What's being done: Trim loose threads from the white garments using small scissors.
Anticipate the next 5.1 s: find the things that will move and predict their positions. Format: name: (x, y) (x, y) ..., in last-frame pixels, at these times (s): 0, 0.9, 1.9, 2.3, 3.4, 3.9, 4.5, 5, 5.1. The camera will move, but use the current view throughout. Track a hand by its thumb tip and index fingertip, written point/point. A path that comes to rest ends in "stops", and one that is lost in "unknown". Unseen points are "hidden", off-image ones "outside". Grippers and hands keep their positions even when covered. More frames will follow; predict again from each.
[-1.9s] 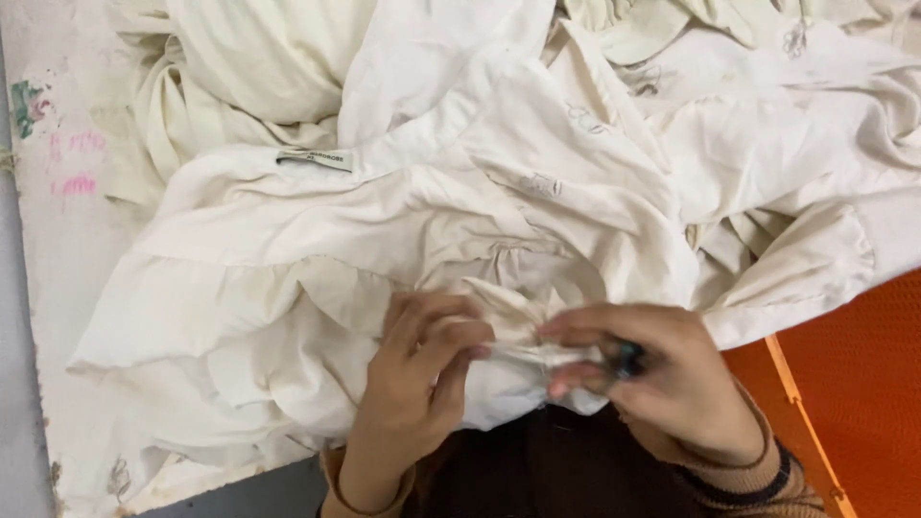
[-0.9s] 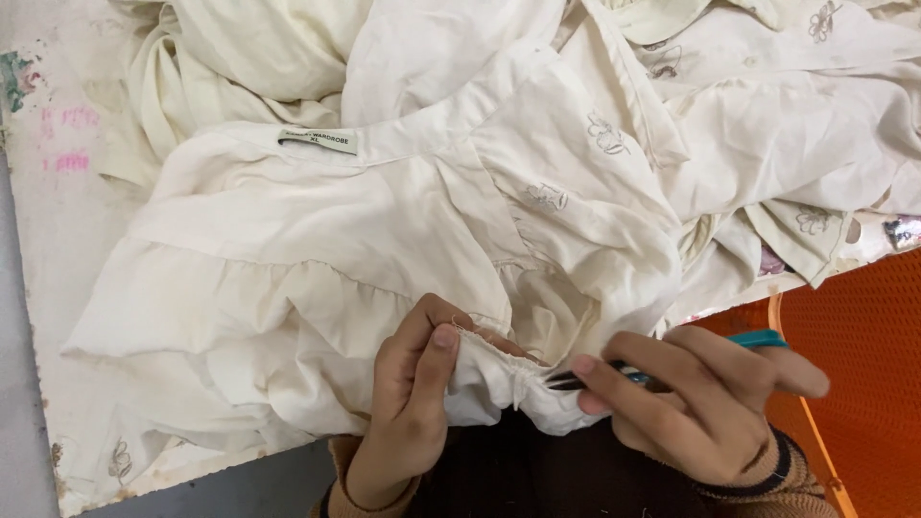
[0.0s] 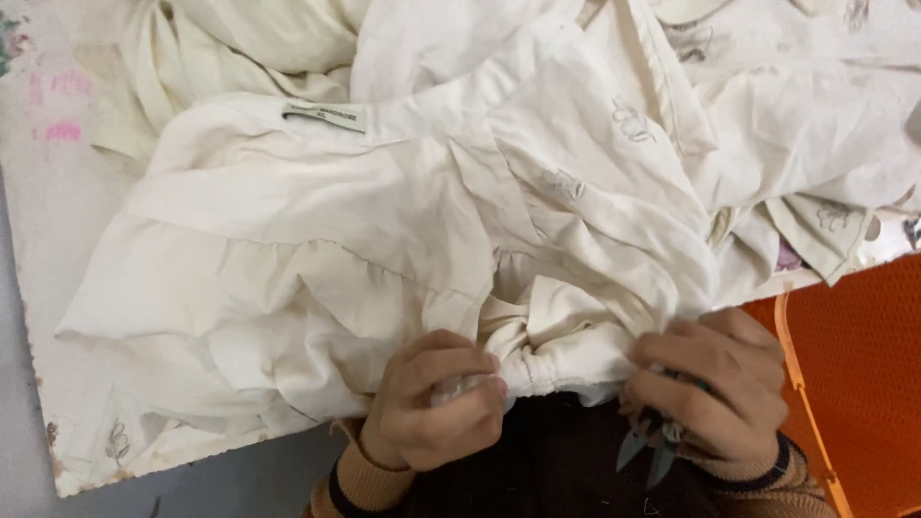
white shirt with embroidered flowers and collar label: (410, 252) (406, 256) (402, 267) (402, 263) (436, 280) (493, 348) (461, 358) (430, 376) (437, 374)
small teal-handled thread snips: (662, 424) (656, 401) (630, 378) (685, 302) hidden (639, 316) (588, 333) (631, 375) (635, 388)
left hand: (495, 378)/(487, 403) (503, 409)/(508, 408) (438, 380)/(419, 388) (467, 426)/(424, 403) unknown
right hand: (620, 379)/(622, 376) (654, 415)/(629, 364) (590, 391)/(602, 347) (620, 276)/(616, 247) (613, 310)/(582, 269) (632, 322)/(623, 268) (542, 338)/(523, 316) (593, 452)/(568, 364) (544, 443)/(547, 371)

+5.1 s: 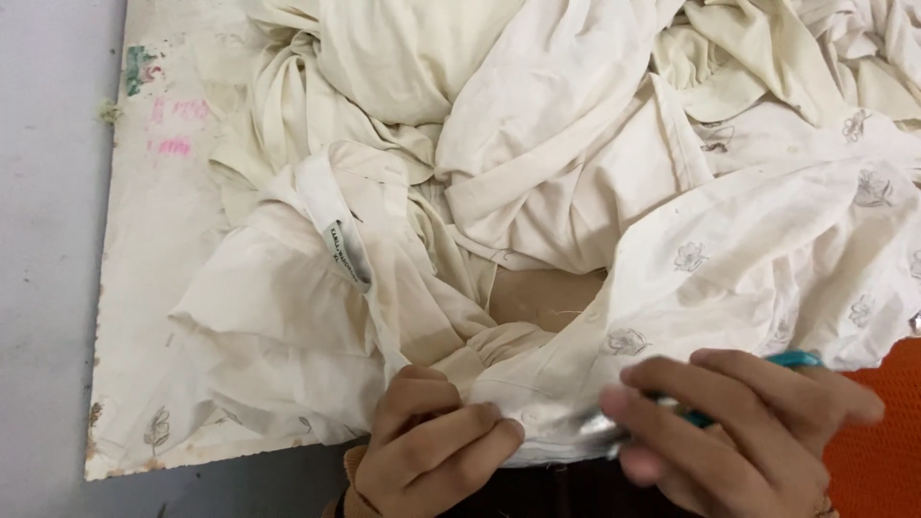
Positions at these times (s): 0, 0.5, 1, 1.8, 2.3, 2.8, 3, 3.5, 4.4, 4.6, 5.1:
white shirt with embroidered flowers and collar label: (511, 374) (505, 349) (492, 376) (483, 382) (480, 373) (488, 375) (503, 373) (481, 385) (427, 343) (424, 339) (442, 324)
small teal-handled thread snips: (684, 403) (616, 427) (718, 413) (673, 431) (632, 374) (612, 414) (620, 440) (866, 318) (661, 357) (657, 356) (683, 403)
left hand: (508, 421)/(518, 425) (563, 397)/(510, 376) (486, 410)/(498, 445) (501, 437)/(502, 449) (468, 383)/(454, 377) (483, 402)/(475, 381) (490, 392)/(490, 377) (445, 396)/(450, 381) (537, 355)/(541, 367) (541, 355)/(539, 371) (526, 399)/(513, 424)
right hand: (601, 444)/(603, 385) (611, 372)/(606, 366) (675, 404)/(694, 367) (635, 424)/(629, 408) (597, 387)/(588, 354) (589, 424)/(582, 372) (550, 419)/(548, 412) (746, 282)/(762, 266) (625, 391)/(615, 346) (610, 365)/(596, 347) (655, 455)/(655, 371)

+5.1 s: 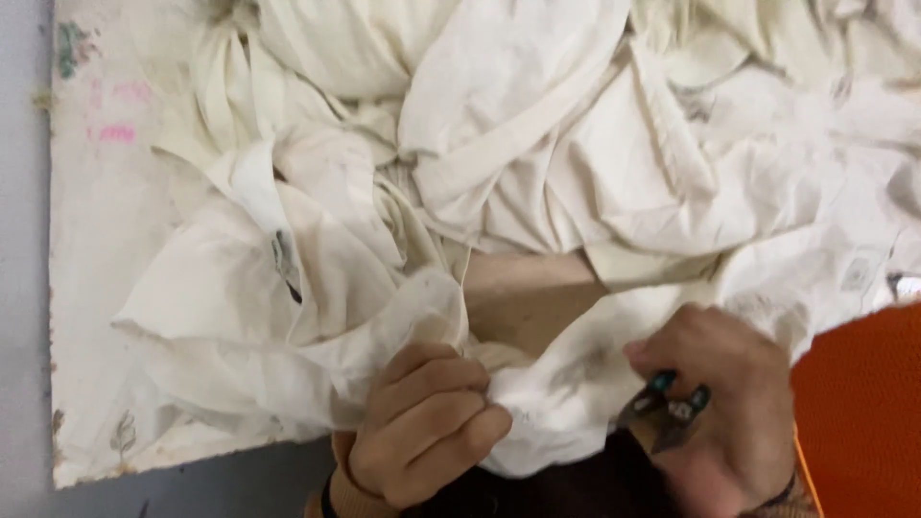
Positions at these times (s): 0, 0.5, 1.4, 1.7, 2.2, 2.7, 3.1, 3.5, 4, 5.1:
white shirt with embroidered flowers and collar label: (410, 331) (404, 340) (435, 342) (427, 342) (454, 381) (445, 332) (425, 346) (422, 349) (429, 364) (442, 318)
small teal-handled thread snips: (671, 406) (637, 393) (687, 380) (609, 348) (609, 350) (698, 389) (649, 401) (626, 393) (868, 241) (680, 350)
left hand: (504, 408)/(491, 434) (500, 405)/(494, 428) (370, 328)/(381, 370) (424, 327)/(374, 318) (500, 343)/(512, 271) (541, 400)/(507, 367) (472, 377)/(497, 385) (472, 384)/(495, 382) (289, 315)/(314, 314) (481, 355)/(491, 355)
right hand: (641, 466)/(640, 370) (585, 409)/(568, 394) (571, 350)/(606, 312) (578, 297)/(558, 298) (543, 371)/(567, 307) (639, 364)/(614, 352) (639, 438)/(601, 380) (597, 427)/(570, 400) (776, 253)/(774, 237) (681, 371)/(644, 300)

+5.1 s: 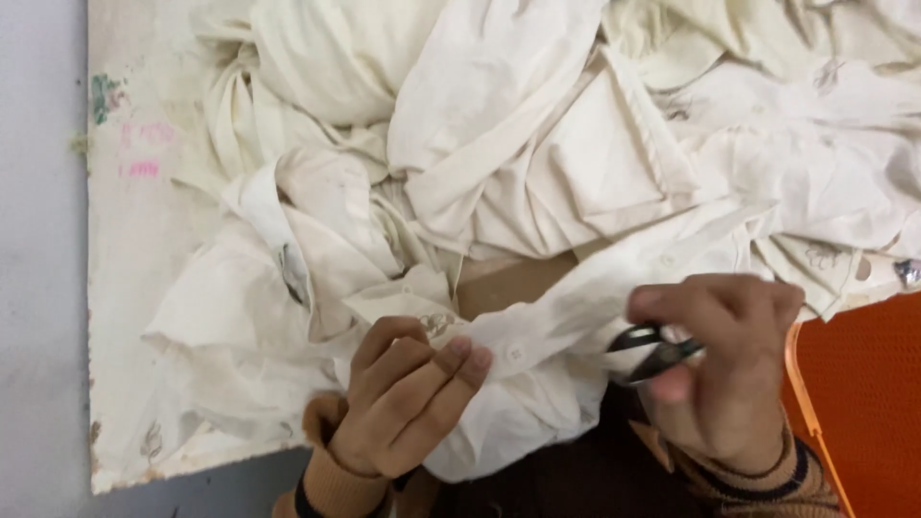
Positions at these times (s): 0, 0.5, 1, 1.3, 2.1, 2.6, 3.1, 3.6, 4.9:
white shirt with embroidered flowers and collar label: (432, 324) (423, 332) (425, 331) (423, 334) (413, 339) (437, 328) (409, 341) (400, 342) (395, 335)
small teal-handled thread snips: (665, 350) (622, 369) (696, 436) (637, 412) (607, 369) (645, 387) (607, 393) (624, 403) (628, 412)
left hand: (470, 359)/(478, 358) (470, 362)/(488, 400) (486, 393)/(466, 403) (484, 390)/(477, 398) (473, 383)/(481, 388) (478, 344)/(448, 354) (515, 409)/(491, 417) (476, 411)/(480, 411) (527, 421)/(518, 408)
right hand: (663, 370)/(631, 302) (600, 371)/(586, 360) (604, 393)/(599, 398) (623, 428)/(587, 372) (570, 385)/(540, 371) (611, 354)/(600, 316) (573, 420)/(567, 344) (617, 457)/(584, 380) (580, 395)/(577, 375)

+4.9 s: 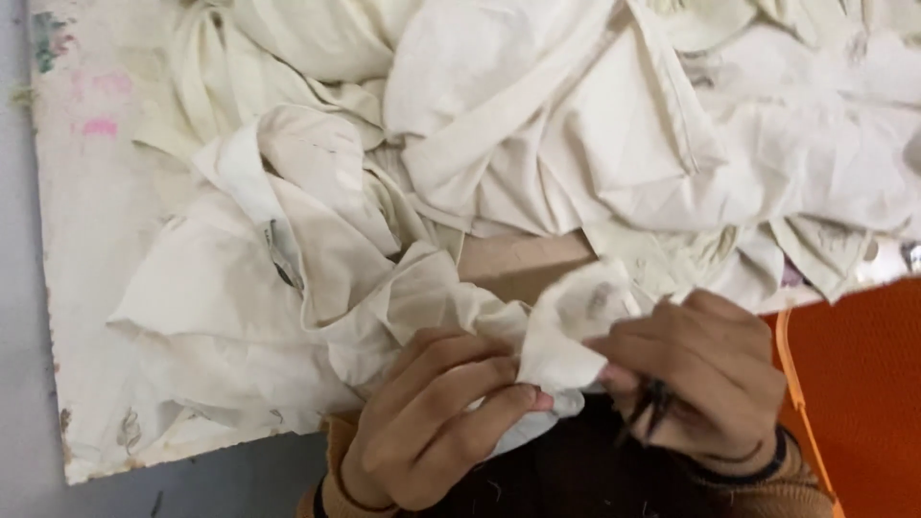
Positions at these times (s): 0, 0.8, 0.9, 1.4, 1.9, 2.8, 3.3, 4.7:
white shirt with embroidered flowers and collar label: (396, 317) (396, 339) (394, 341) (398, 335) (426, 327) (404, 321) (341, 334) (464, 375)
small teal-handled thread snips: (652, 400) (693, 476) (684, 427) (656, 455) (750, 346) (632, 318) (734, 338) outside
left hand: (545, 411)/(536, 397) (501, 405)/(520, 411) (485, 388)/(509, 407) (505, 423)/(522, 422) (441, 348)/(425, 295) (507, 388)/(513, 393) (517, 363)/(537, 446) (497, 222)/(509, 244)
right hand: (600, 383)/(594, 360) (653, 505)/(632, 430) (706, 466)/(643, 384) (653, 426)/(611, 394) (673, 303)/(683, 309) (619, 313)/(608, 294) (701, 304)/(708, 290) (886, 55)/(816, 83)

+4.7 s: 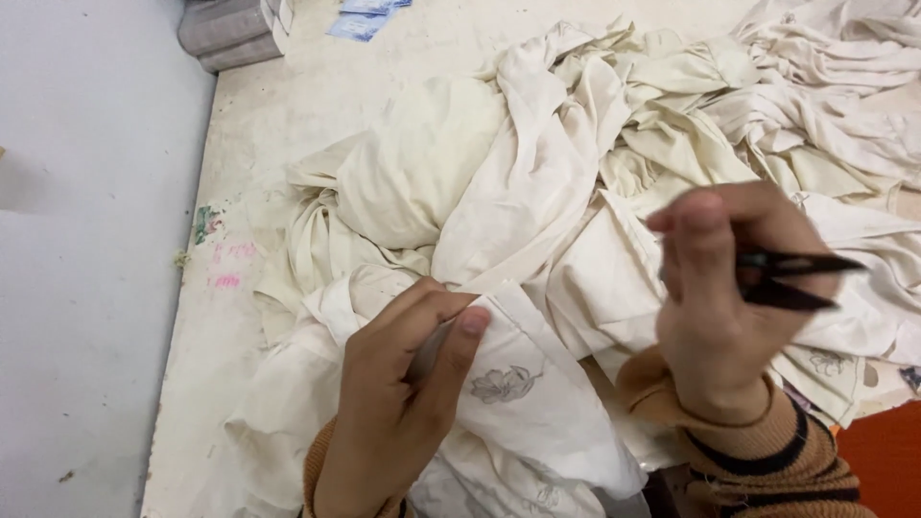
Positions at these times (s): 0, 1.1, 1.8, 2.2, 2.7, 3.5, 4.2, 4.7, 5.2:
white shirt with embroidered flowers and collar label: (460, 410) (464, 438) (431, 357) (428, 360) (429, 354) (400, 412) (456, 388) (457, 249) (509, 387)
small teal-handled thread snips: (770, 278) (675, 280) (711, 472) (657, 342) (670, 363) (543, 343) (534, 263) (802, 138) (523, 316)
left hand: (477, 315)/(489, 331) (515, 364)/(510, 343) (492, 362)/(500, 363) (468, 422)/(495, 362) (475, 372)/(497, 357) (202, 324)/(159, 335) (426, 253)/(465, 237) (57, 71)/(4, 57) (439, 306)/(459, 320)
right hand: (676, 225)/(650, 238) (613, 265)/(599, 248) (616, 461)/(583, 463) (573, 366)/(584, 372) (604, 394)/(593, 394) (532, 360)/(507, 337) (456, 298)/(497, 317) (715, 180)/(753, 84) (496, 339)/(454, 281)

